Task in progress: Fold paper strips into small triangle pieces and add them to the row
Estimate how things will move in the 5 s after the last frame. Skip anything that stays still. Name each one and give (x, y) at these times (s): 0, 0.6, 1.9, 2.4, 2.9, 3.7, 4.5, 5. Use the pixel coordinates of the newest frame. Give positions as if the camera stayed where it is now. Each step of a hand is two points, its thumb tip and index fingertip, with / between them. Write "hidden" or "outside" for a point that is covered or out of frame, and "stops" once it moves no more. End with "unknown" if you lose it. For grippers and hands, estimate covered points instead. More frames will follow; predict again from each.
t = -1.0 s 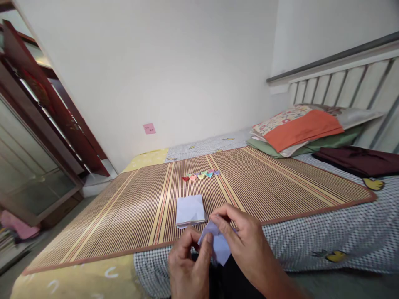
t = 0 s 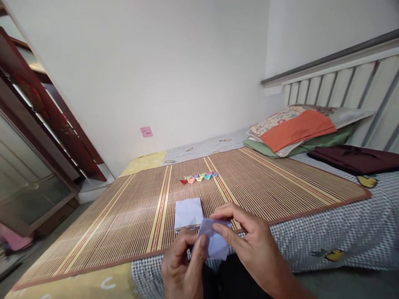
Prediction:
lavender folded paper: (214, 239) (208, 236) (215, 241) (215, 246) stops
left hand: (204, 236)/(205, 253) (198, 235)/(198, 251) (204, 239)/(206, 255) (206, 240)/(207, 254) (202, 242)/(203, 238) (203, 246)/(205, 243) (209, 242)/(200, 238) (206, 238)/(202, 245)
right hand: (217, 222)/(212, 223) (223, 218)/(219, 219) (212, 226)/(216, 228) (212, 223)/(215, 234) (211, 224)/(217, 235) (212, 223)/(218, 231) (214, 222)/(219, 232) (214, 223)/(218, 234)

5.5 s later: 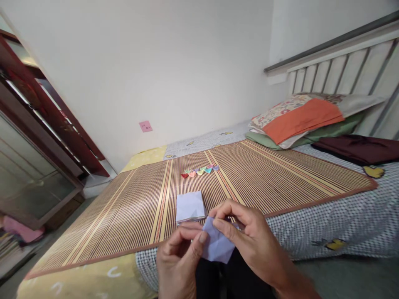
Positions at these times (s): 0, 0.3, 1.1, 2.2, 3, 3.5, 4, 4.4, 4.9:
lavender folded paper: (217, 241) (219, 245) (223, 252) (225, 252) (221, 252) (224, 261) (221, 244) (220, 244) (222, 235)
left hand: (205, 230)/(203, 241) (205, 232)/(203, 244) (207, 232)/(207, 245) (209, 238)/(212, 242) (211, 229)/(215, 234) (208, 231)/(205, 235) (219, 232)/(213, 239) (215, 227)/(209, 247) (208, 233)/(205, 234)
right hand: (214, 219)/(219, 230) (214, 219)/(221, 231) (213, 220)/(211, 227) (217, 221)/(215, 222) (214, 225)/(214, 230) (214, 226)/(216, 237) (220, 214)/(223, 224) (217, 214)/(218, 221) (220, 209)/(222, 219)

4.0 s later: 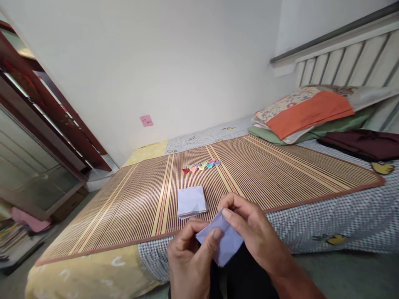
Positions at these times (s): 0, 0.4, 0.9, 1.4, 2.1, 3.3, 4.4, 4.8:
lavender folded paper: (223, 238) (221, 238) (224, 229) (223, 233) (215, 228) (216, 228) (220, 239) (217, 233)
left hand: (221, 226)/(214, 233) (216, 221)/(210, 241) (209, 227)/(206, 228) (213, 222)/(213, 231) (209, 224)/(207, 235) (211, 224)/(207, 234) (217, 219)/(209, 228) (212, 214)/(206, 225)
right hand: (222, 208)/(225, 219) (219, 208)/(220, 216) (221, 204)/(223, 214) (219, 210)/(218, 217) (221, 209)/(220, 213) (214, 214)/(215, 218) (216, 210)/(215, 224) (210, 219)/(214, 227)

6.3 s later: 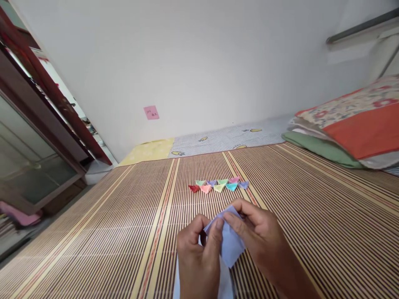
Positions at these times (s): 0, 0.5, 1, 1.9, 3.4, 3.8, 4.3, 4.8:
lavender folded paper: (228, 237) (235, 242) (223, 226) (237, 239) (226, 225) (228, 226) (221, 223) (219, 228)
left hand: (217, 218)/(215, 247) (223, 226)/(216, 248) (212, 220)/(205, 239) (224, 224)/(223, 243) (207, 211)/(205, 223) (217, 227)/(226, 221) (202, 209)/(218, 216) (219, 223)/(215, 224)
right hand: (222, 212)/(228, 228) (227, 215)/(234, 234) (232, 210)/(230, 224) (230, 211)/(236, 234) (228, 213)/(228, 207) (229, 213)/(230, 206) (231, 224)/(225, 213) (228, 214)/(232, 228)

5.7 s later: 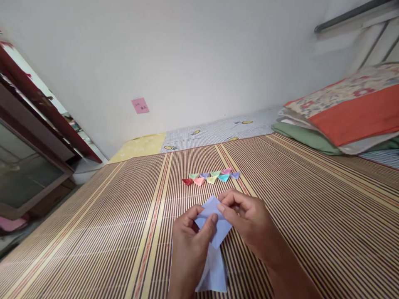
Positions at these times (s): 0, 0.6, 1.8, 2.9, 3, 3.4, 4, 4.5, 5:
lavender folded paper: (215, 221) (213, 223) (222, 225) (211, 221) (214, 223) (226, 231) (206, 210) (217, 208) (216, 205)
left hand: (219, 213)/(213, 223) (217, 211)/(205, 203) (218, 215)/(215, 229) (214, 213)/(211, 211) (216, 214)/(213, 211) (232, 222)/(228, 231) (207, 202)/(204, 200) (220, 210)/(215, 201) (221, 208)/(214, 208)
right hand: (219, 205)/(224, 216) (221, 205)/(227, 219) (224, 200)/(227, 215) (220, 204)/(226, 218) (225, 200)/(231, 214) (217, 211)/(222, 221) (228, 203)/(224, 193) (221, 204)/(224, 209) (218, 206)/(224, 213)

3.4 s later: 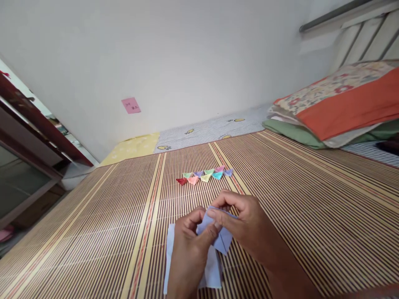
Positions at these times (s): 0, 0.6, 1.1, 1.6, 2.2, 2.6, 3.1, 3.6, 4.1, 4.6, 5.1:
lavender folded paper: (218, 229) (198, 210) (209, 207) (208, 203) (205, 208) (207, 211) (204, 205) (204, 204) (201, 207) (203, 209) (204, 210)
left hand: (223, 220)/(221, 229) (199, 202)/(197, 199) (212, 208)/(207, 200) (213, 207)/(207, 206) (208, 208)/(203, 208) (209, 212)/(204, 208) (204, 207)/(204, 211) (206, 209)/(207, 211) (204, 206)/(193, 199) (200, 203)/(203, 207) (203, 203)/(206, 210)
right hand: (209, 210)/(214, 220) (219, 201)/(216, 191) (213, 202)/(216, 208) (210, 205)/(216, 211) (212, 208)/(208, 211) (210, 209)/(208, 213) (209, 201)/(213, 211) (210, 201)/(215, 212) (210, 205)/(217, 217) stops

